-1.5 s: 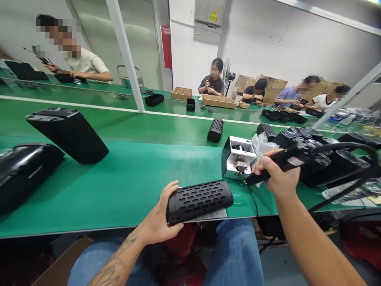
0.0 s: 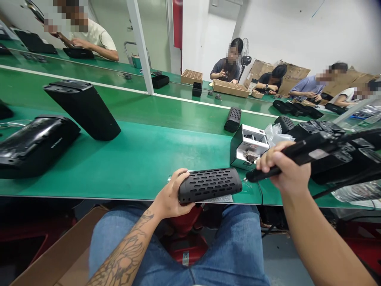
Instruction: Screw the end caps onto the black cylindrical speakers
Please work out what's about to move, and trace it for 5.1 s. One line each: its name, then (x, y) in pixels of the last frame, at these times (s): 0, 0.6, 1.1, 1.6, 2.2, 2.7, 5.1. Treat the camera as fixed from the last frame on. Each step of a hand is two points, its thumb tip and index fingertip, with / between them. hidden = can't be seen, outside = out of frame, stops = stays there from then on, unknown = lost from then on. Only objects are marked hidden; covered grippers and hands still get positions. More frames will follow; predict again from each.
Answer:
black perforated speaker housing: (210, 185) (209, 185) (208, 184) (207, 185) (210, 184) (210, 185) (199, 184)
black electric screwdriver: (289, 158) (287, 147) (256, 170) (253, 165) (279, 144) (281, 146) (269, 168)
right hand: (266, 152)/(272, 155) (271, 139)/(276, 143) (234, 173)/(237, 167) (223, 175)/(231, 174) (262, 136)/(264, 142) (268, 136)/(271, 141) (271, 167)/(262, 167)

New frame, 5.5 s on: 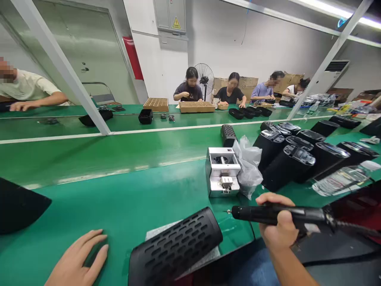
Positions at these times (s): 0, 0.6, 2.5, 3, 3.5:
black electric screwdriver: (280, 215) (295, 224) hidden hidden (234, 213)
left hand: (110, 249)/(118, 247) (111, 230)/(114, 215) unknown
right hand: (285, 212)/(269, 201) (319, 217)/(295, 207) unknown

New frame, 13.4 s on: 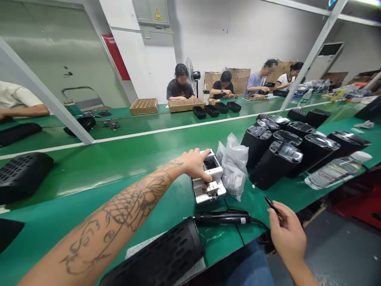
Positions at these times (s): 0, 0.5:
small black hand tool: (273, 207) (264, 207)
right hand: (271, 210)/(272, 206) (259, 211)/(255, 205)

